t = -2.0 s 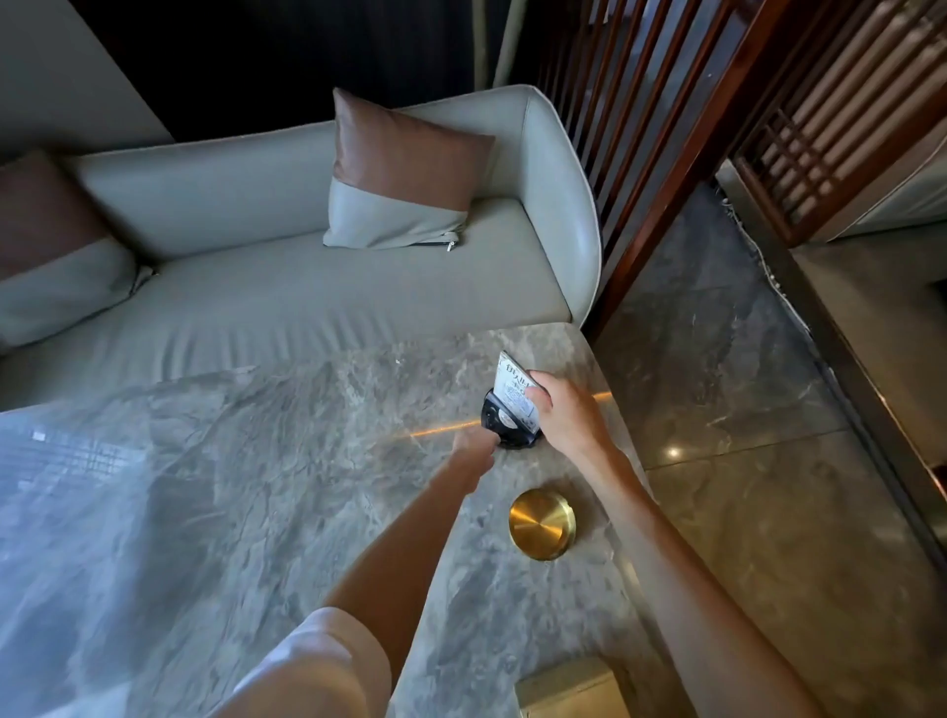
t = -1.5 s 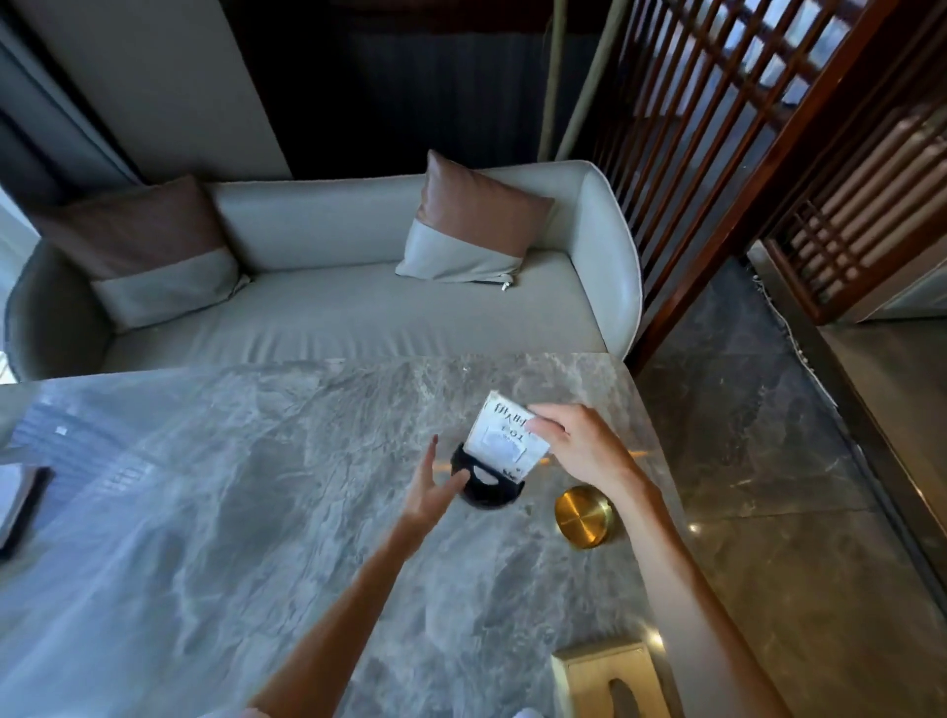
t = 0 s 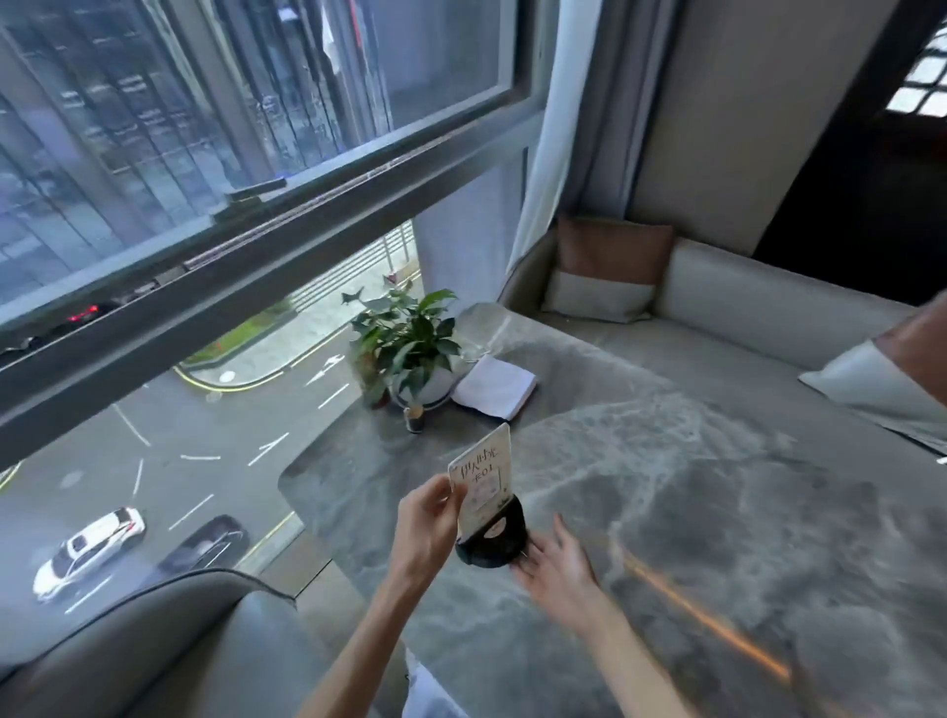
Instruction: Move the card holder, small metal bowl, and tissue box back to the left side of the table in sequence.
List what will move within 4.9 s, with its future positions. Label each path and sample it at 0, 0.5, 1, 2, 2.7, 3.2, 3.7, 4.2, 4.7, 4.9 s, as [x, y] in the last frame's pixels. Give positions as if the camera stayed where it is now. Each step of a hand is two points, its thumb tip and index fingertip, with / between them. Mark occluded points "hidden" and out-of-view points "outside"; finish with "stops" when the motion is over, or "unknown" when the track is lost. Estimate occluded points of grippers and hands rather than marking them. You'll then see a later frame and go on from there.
card holder with black base: [487, 500] [356, 445] stops
left hand: [460, 484]/[458, 509] [323, 429]/[326, 437] [330, 432]/[343, 416] [329, 427]/[322, 404] [690, 609]/[696, 585] outside outside outside outside outside
right hand: [547, 512]/[510, 530] [398, 425]/[375, 451] [392, 434]/[380, 446] [415, 417]/[415, 426] outside outside outside outside outside outside

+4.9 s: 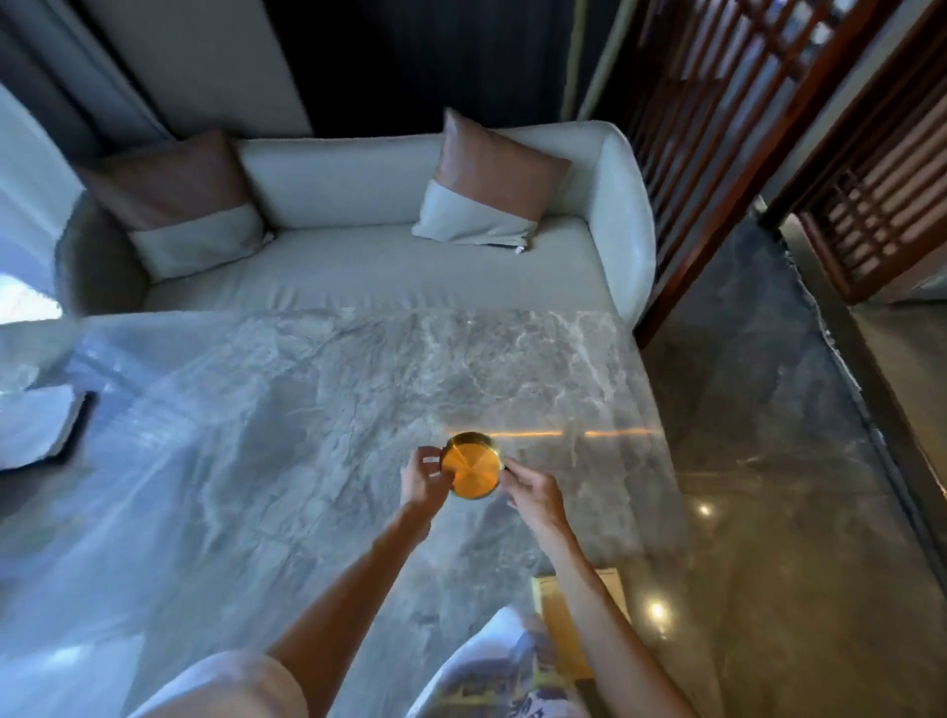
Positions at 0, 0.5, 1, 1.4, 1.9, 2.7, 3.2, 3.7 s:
small gold metal bowl: [471, 465] [93, 662] outside outside outside outside outside outside
left hand: [449, 481]/[444, 459] outside/[29, 690] outside outside outside outside outside outside
right hand: [497, 477]/[503, 465] [133, 655]/[137, 631] outside outside outside outside outside outside

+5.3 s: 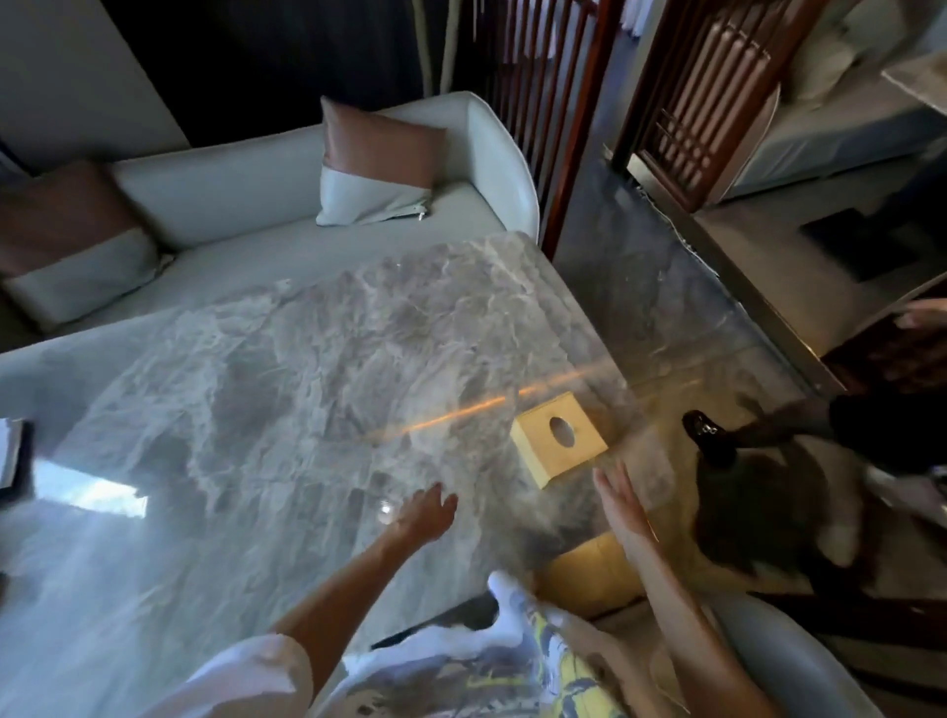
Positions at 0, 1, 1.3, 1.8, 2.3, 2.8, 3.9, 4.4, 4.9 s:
yellow tissue box: [558, 438] [546, 432] [479, 446] [318, 553] [107, 692] outside outside outside outside
left hand: [454, 492]/[437, 490] [547, 427]/[504, 437] [481, 440]/[439, 455] [321, 543]/[254, 584] [128, 678]/[70, 710] outside outside outside outside
right hand: [595, 465]/[620, 452] [567, 442]/[559, 438] [493, 449]/[499, 453] [346, 549]/[345, 546] [142, 680]/[150, 665] [45, 711]/[67, 693] outside outside outside

